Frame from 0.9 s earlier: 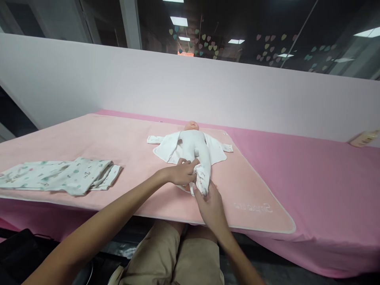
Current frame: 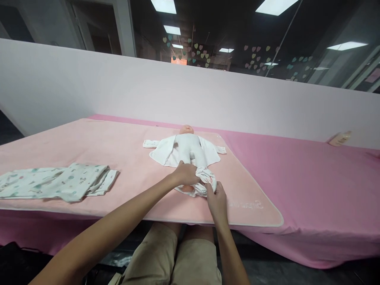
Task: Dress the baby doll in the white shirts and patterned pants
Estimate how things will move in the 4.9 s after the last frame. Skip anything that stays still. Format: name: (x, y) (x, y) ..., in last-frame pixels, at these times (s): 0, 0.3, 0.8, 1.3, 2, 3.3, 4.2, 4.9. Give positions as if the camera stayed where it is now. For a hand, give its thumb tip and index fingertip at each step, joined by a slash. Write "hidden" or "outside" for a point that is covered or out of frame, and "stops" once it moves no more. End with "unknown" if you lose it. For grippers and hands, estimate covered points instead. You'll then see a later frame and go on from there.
white pants with pink pattern: (203, 180) (203, 185) (205, 185) (205, 187) (202, 179) (197, 168) (196, 169) (195, 172)
left hand: (199, 178)/(194, 180) (193, 182)/(192, 182) (193, 182)/(193, 181) (198, 187)/(194, 183) (194, 176)/(195, 167) (192, 168)/(193, 166) (190, 158)/(184, 164) (186, 158)/(178, 163)
right hand: (208, 183)/(206, 184) (207, 192)/(207, 184) (208, 191)/(209, 183) (209, 193)/(209, 192) (208, 181)/(203, 177) (204, 175)/(203, 169) unknown

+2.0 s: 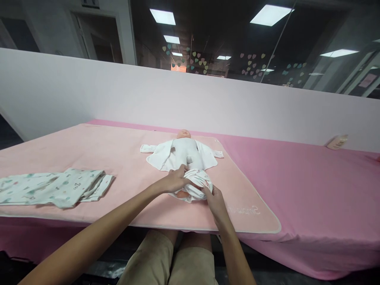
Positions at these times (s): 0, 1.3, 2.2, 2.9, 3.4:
white pants with pink pattern: (197, 183) (193, 172) (191, 173) (190, 176) (189, 172)
left hand: (189, 180)/(190, 171) (188, 172)/(188, 170) (185, 162)/(179, 168) (181, 163)/(174, 167) (178, 153)/(176, 161)
right hand: (203, 186)/(199, 182) (199, 179)/(199, 173) unknown

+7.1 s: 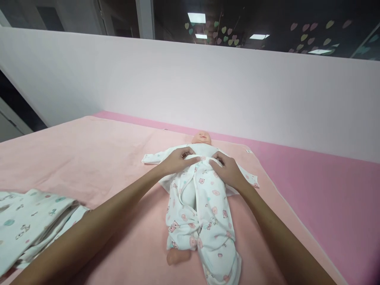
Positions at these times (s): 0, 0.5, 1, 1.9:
white pants with pink pattern: (204, 207) (202, 205) (199, 202) (199, 199)
left hand: (202, 159)/(195, 160) (193, 153)/(191, 162) (190, 148)/(193, 157) (195, 145)/(191, 147)
right hand: (210, 159)/(214, 163) (214, 157)/(215, 166) (216, 156)/(216, 162) (216, 151)/(216, 157)

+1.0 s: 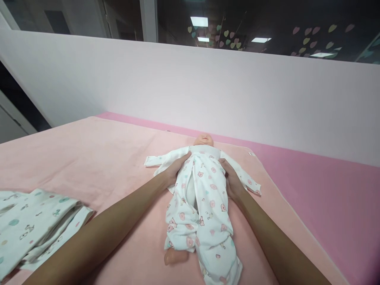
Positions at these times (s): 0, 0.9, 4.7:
left hand: (193, 151)/(196, 160) (199, 148)/(195, 150) unknown

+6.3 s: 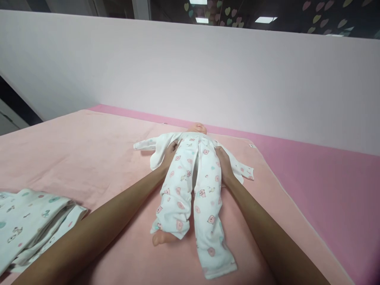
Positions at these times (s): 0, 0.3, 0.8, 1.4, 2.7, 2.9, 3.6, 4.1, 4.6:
white pants with pink pattern: (199, 188) (197, 191) (195, 188) (185, 188) (182, 223) (186, 215) (185, 218) (182, 194) (181, 204)
baby doll: (195, 149) (196, 151) (194, 150) (192, 156) (192, 156) (192, 156) (192, 156) (189, 154) (187, 162)
left hand: (185, 143)/(182, 145) (188, 140)/(185, 145) (185, 138)/(181, 142) (144, 221)/(150, 212) outside/(129, 280) outside/(173, 280) (165, 270)/(165, 251) (169, 215)/(171, 200) (147, 250)/(155, 225)
right hand: (214, 148)/(215, 154) (207, 146)/(212, 151) (206, 143)/(209, 145) (170, 248)/(171, 241) outside/(223, 284) (223, 282)/(221, 274) outside/(224, 270) (192, 215)/(191, 205) (205, 257)/(200, 245)

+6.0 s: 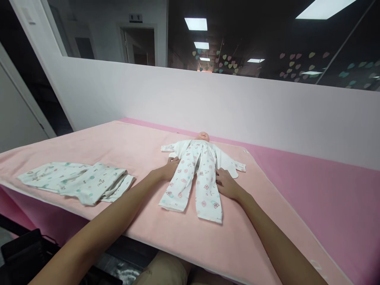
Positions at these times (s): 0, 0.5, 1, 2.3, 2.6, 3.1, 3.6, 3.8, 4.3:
left hand: (183, 173)/(182, 173) (177, 160)/(177, 160) unknown
right hand: (213, 181)/(215, 187) (224, 171)/(223, 170) (231, 153)/(230, 157) (202, 140)/(205, 145) (198, 139)/(203, 141) (200, 140)/(204, 140) (207, 164)/(209, 163) (216, 149)/(220, 153) (209, 148)/(209, 152)

